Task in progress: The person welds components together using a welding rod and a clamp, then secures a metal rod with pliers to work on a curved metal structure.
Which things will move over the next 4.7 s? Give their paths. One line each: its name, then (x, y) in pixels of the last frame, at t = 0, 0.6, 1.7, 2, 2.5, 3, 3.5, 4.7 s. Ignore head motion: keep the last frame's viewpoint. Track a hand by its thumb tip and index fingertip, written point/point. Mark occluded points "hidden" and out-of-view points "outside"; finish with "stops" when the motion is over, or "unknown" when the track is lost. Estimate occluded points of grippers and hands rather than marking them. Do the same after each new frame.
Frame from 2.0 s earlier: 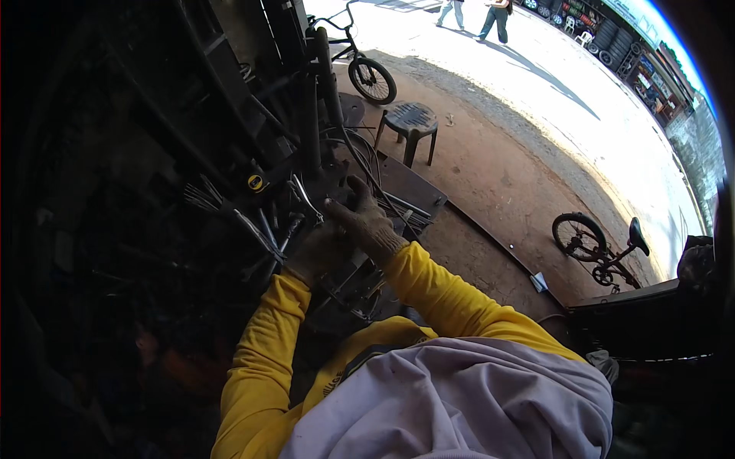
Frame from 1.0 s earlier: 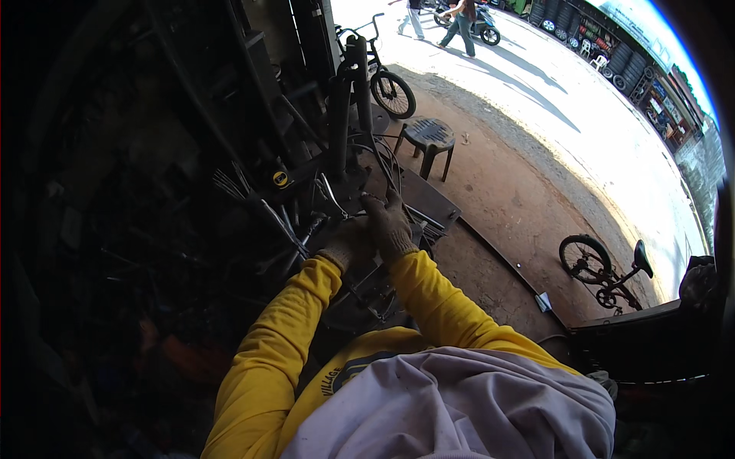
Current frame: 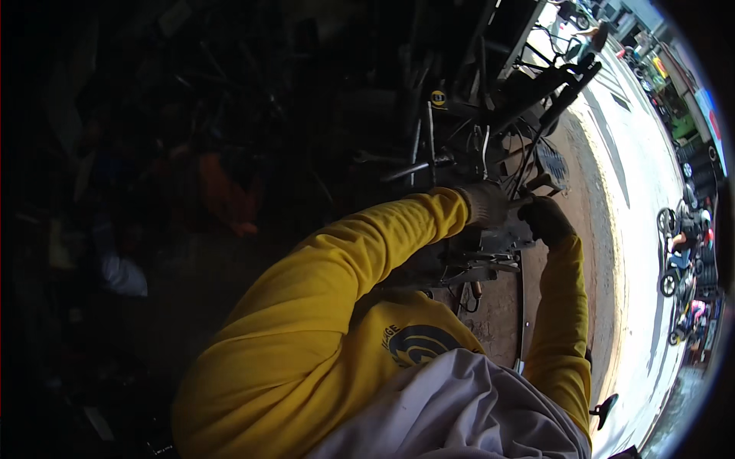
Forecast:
locking pliers with red tip: (531, 189) (522, 198) (490, 210) stops
left hand: (500, 217)/(496, 212) (503, 218)/(498, 214) (401, 146)/(406, 134) (387, 223)/(384, 215) (407, 240)/(409, 228) (419, 252)/(439, 239) (396, 243)/(407, 230) (429, 262)/(435, 248)
right hand: (525, 200)/(517, 209) (533, 197)/(521, 191) (579, 289)/(581, 278) (486, 340)/(485, 340) (459, 368)/(453, 370) (446, 378)/(439, 378) (460, 373)/(453, 373) (463, 367)/(461, 367)

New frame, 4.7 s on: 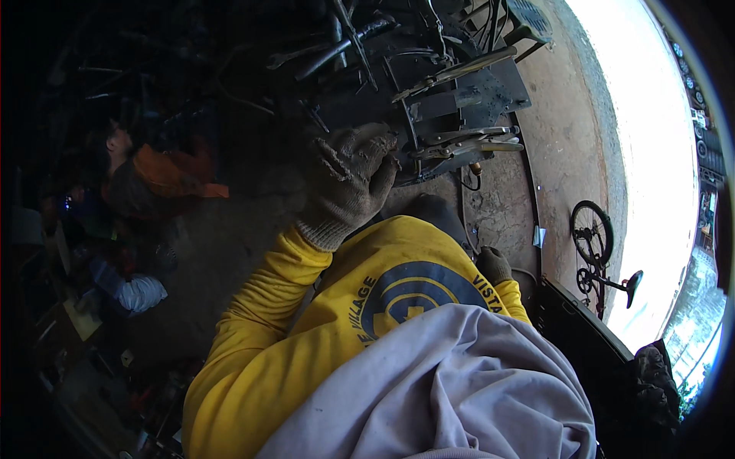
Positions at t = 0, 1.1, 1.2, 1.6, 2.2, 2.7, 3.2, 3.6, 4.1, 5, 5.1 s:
black welding electrode holder: hidden hidden hidden hidden (617, 69) (473, 102) (453, 106) stops
left hand: (390, 159)/(392, 140) (417, 113)/(391, 108) (407, 117)/(381, 109) (424, 118)/(390, 95) (385, 135)/(345, 119) (366, 174)/(353, 151) (373, 179)/(367, 156) stops
right hand: (479, 253)/(478, 251) (564, 1)/outside outside outside (617, 134)/(599, 102) (472, 190)/(487, 151) (448, 194)/(474, 150) (445, 193)/(471, 149) (454, 187)/(464, 142) (439, 197)/(464, 159) (443, 193)/(467, 152)

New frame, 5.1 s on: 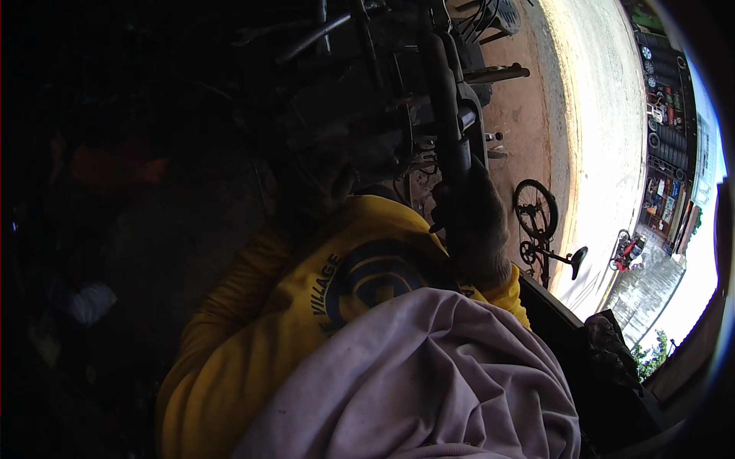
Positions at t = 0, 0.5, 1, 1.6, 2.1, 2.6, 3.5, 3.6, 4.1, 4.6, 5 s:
black welding electrode holder: (449, 111) (447, 113) (466, 107) (450, 111) (446, 109) (437, 122) (447, 102) (444, 116) (442, 142) (449, 199) (434, 187)
left hand: (351, 171)/(347, 156) (354, 170)/(348, 156) (346, 161)/(342, 146) (351, 173)/(348, 156) (353, 170)/(348, 156) (351, 178)/(348, 165) (352, 164)/(348, 149) (352, 170)/(347, 156) (349, 191)/(342, 180) (341, 246)/(339, 226) (340, 236)/(339, 223)
right hand: (433, 197)/(455, 155) (442, 191)/(469, 151) (446, 185)/(472, 153) (440, 195)/(467, 152) (439, 194)/(466, 150) (443, 199)/(474, 160) (435, 183)/(465, 139) (432, 194)/(464, 149) (430, 224)/(448, 186) (422, 274)/(449, 241) (421, 264)/(449, 227)

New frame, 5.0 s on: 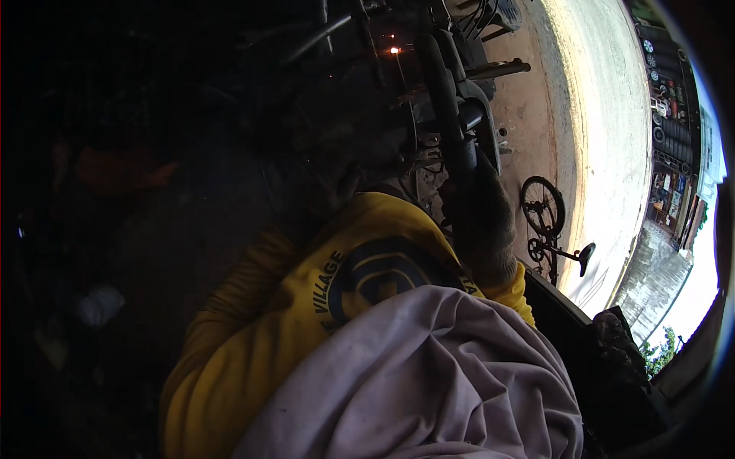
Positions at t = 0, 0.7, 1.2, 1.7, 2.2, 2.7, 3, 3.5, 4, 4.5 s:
black welding electrode holder: (451, 108) (450, 94) (450, 84) (460, 72) (452, 60) (450, 50) (448, 42) (450, 31) (463, 32) (455, 34)
left hand: (356, 171)/(355, 154) (357, 157)/(353, 140) (355, 148)/(353, 138) (361, 135)/(360, 120) (366, 127)/(361, 109) (367, 114)/(363, 98) (366, 109)/(362, 94) (368, 102)/(365, 90) (363, 100)/(357, 83) (365, 102)/(363, 88)
right hand: (443, 191)/(469, 151) (444, 174)/(471, 130) (442, 161)/(457, 123) (454, 152)/(469, 114) (450, 137)/(470, 96) (449, 124)/(471, 85) (452, 116)/(473, 77) (457, 98)/(476, 62) (461, 104)/(480, 69) (456, 107)/(480, 68)

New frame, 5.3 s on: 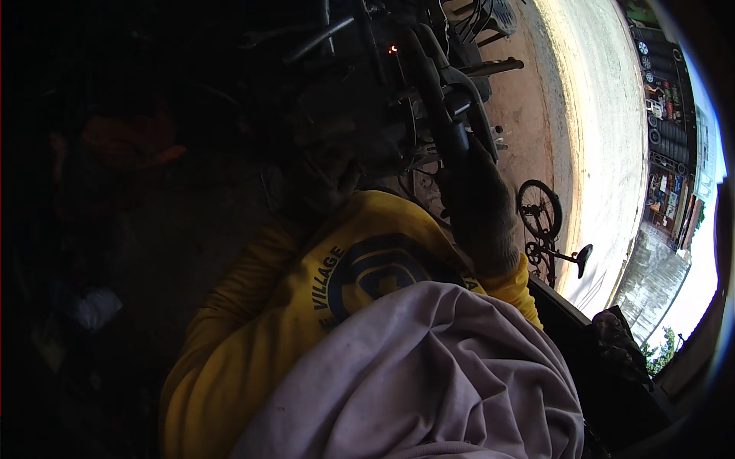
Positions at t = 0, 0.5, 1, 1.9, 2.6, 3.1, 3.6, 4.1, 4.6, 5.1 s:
black welding electrode holder: (442, 96) (444, 97) (534, 117) (568, 156) (672, 131) hidden outside stops
left hand: (357, 167)/(353, 152) (360, 168)/(356, 155) (360, 166)/(354, 150) (401, 192)/(397, 187) (366, 191)/(360, 182) (359, 196)/(353, 192) (385, 232)/(376, 227) (381, 211)/(374, 207) (388, 187)/(381, 178) (379, 172)/(368, 162)
right hand: (441, 179)/(465, 137) (449, 173)/(461, 136) (498, 184)/(496, 152) (530, 190)/(527, 166) (634, 110)/(629, 104) unknown

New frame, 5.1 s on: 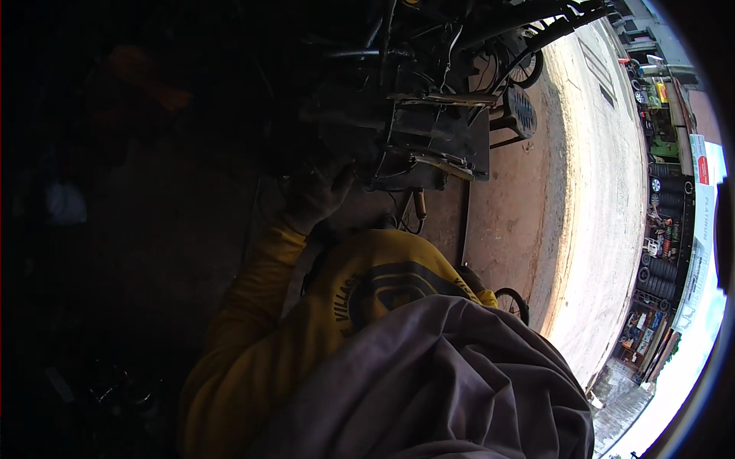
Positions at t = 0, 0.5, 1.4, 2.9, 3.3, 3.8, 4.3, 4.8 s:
long thin welding rod: hidden hidden hidden hidden hidden (444, 186) (460, 208) (467, 200)
left hand: (355, 172)/(350, 159) (338, 164)/(338, 154) (342, 248)/(335, 242) (349, 321)/(343, 313) (342, 318)/(331, 317) (350, 315)/(340, 310) (478, 227)/(483, 216) (483, 218)/(482, 210)
right hand: (449, 270)/(450, 263) (444, 242)/(441, 242) (449, 213)/(443, 217) (445, 169)/(444, 170) (447, 174)/(445, 172) (445, 201)/(445, 203) (478, 255)/(476, 252) (470, 167)/(472, 167)

